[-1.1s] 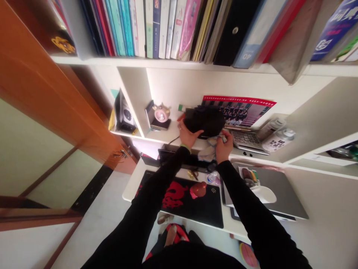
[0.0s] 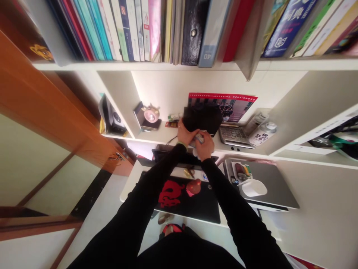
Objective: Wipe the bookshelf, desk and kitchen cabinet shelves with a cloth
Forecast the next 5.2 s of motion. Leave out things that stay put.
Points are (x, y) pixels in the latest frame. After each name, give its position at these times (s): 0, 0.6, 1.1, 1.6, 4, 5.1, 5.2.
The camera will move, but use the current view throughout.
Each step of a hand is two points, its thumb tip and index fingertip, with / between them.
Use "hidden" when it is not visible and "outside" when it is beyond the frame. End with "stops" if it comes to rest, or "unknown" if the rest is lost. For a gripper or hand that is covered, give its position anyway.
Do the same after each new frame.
light grey cloth: (196, 144) (197, 147) (198, 146) (203, 145) (198, 120) (197, 141) (207, 141)
black router: (202, 119) (206, 119) (202, 120) (203, 118) (195, 118) (204, 117) (204, 119)
small black bundle: hidden hidden (180, 126) (173, 132) stops
left hand: (198, 129)/(182, 116) (211, 120)/(212, 103) (183, 136)/(177, 121) (204, 126)/(185, 110) (198, 124)/(186, 114) (195, 123)/(187, 115) (200, 126)/(185, 115)
right hand: (197, 139)/(198, 133) (198, 139)/(199, 134) (202, 136)/(203, 134) (213, 127)/(212, 130) (201, 113)/(198, 104) (203, 137)/(202, 128) (208, 145)/(207, 135)

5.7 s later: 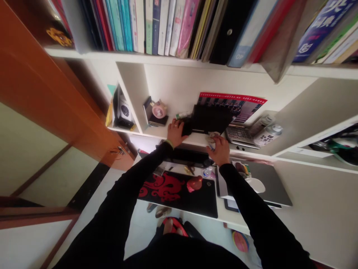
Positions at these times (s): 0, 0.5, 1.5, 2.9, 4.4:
light grey cloth: (213, 139) (212, 138) (201, 140) (181, 146) (173, 148)
small black bundle: (186, 127) (178, 114) hidden hidden hidden
thin black cable: hidden (182, 132) (182, 132) (167, 137) (185, 127)
left hand: (187, 136)/(184, 123) (176, 117)/(176, 110) (173, 150)/(171, 146) (156, 141)/(157, 140) (177, 124)/(179, 117)
right hand: (208, 146)/(210, 138) (208, 146)/(210, 138) (199, 146)/(198, 139) (181, 145)/(176, 137) (169, 138)/(170, 132)

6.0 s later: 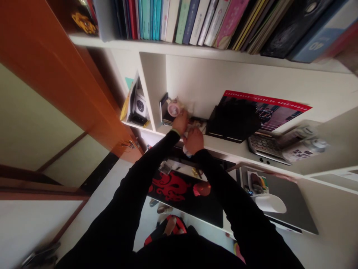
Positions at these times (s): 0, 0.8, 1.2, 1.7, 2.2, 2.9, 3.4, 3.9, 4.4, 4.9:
light grey cloth: (187, 142) (187, 140) (187, 139) (187, 139) (187, 138) (187, 142) (181, 146) (173, 150) (169, 149) (169, 148)
small white and green bottle: (190, 111) (196, 115) (189, 110) (187, 111) stops
left hand: (186, 119)/(187, 114) (190, 121)/(188, 116) (188, 119)/(182, 113) (187, 119)/(183, 117) (187, 120)/(182, 118) (171, 124)/(174, 122) (170, 132)/(172, 128) (167, 128)/(171, 127) (164, 124)/(170, 126) (164, 130)/(169, 130)
right hand: (184, 137)/(191, 128) (184, 137)/(191, 128) (185, 137)/(191, 128) (184, 137)/(190, 127) (184, 138)/(191, 128) (185, 138)/(191, 129) (178, 134)/(181, 127) (170, 142)/(165, 134) (170, 139)/(166, 130) (169, 141)/(162, 135)

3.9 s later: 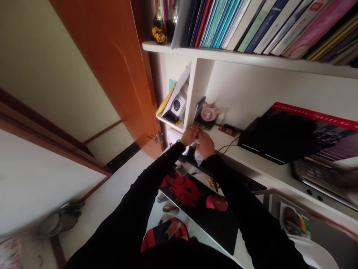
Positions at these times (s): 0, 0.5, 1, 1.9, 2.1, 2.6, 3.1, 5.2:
light grey cloth: (198, 151) (195, 149) (195, 148) (196, 145) (196, 146) (196, 145) (195, 145) (281, 152)
stack of papers with yellow envelope: (173, 93) (173, 93) (173, 93) (178, 91) (178, 91) (165, 81) (158, 80) (122, 89)
left hand: (198, 128)/(201, 128) (197, 124)/(201, 127) (196, 130)/(199, 131) (170, 107)/(166, 96) (168, 106)/(167, 97) (162, 104)/(160, 101) (159, 103)/(157, 100) (148, 123)/(142, 130)
right hand: (197, 143)/(194, 134) (198, 140)/(196, 131) (196, 141)/(191, 134) (197, 143)/(189, 137) (197, 142)/(189, 137) (197, 142)/(190, 137) (197, 142)/(189, 137) (282, 131)/(285, 108)

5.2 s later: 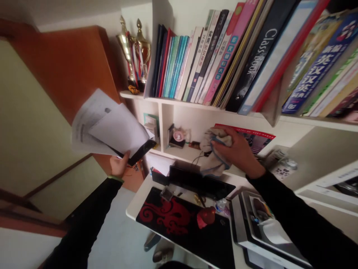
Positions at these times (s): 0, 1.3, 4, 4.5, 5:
light grey cloth: (215, 153) (255, 125) (196, 135) (194, 131) (194, 131)
stack of papers with yellow envelope: (112, 129) (54, 73) (148, 34) (148, 40) (148, 46)
left hand: (130, 152)/(125, 159) (113, 127)/(107, 126) (146, 64)/(151, 67) unknown
right hand: (212, 142)/(210, 130) (246, 106)/(244, 74) (192, 125)/(187, 101) stops

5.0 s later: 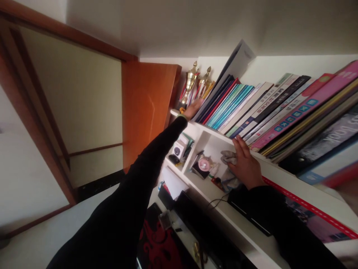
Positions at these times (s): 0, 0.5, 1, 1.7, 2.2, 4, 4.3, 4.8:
light grey cloth: (229, 168) (228, 170) (228, 169) (228, 171) (227, 171) (203, 168) (193, 149) (181, 125)
stack of papers with yellow envelope: (215, 84) (212, 89) (212, 90) (211, 92) (208, 93) (206, 98) stops
small golden tiger figurine: (182, 110) (182, 110) (182, 110) (182, 110) (182, 110) (206, 180) (207, 176) (213, 130)
left hand: (202, 100)/(205, 98) (196, 107)/(198, 104) unknown

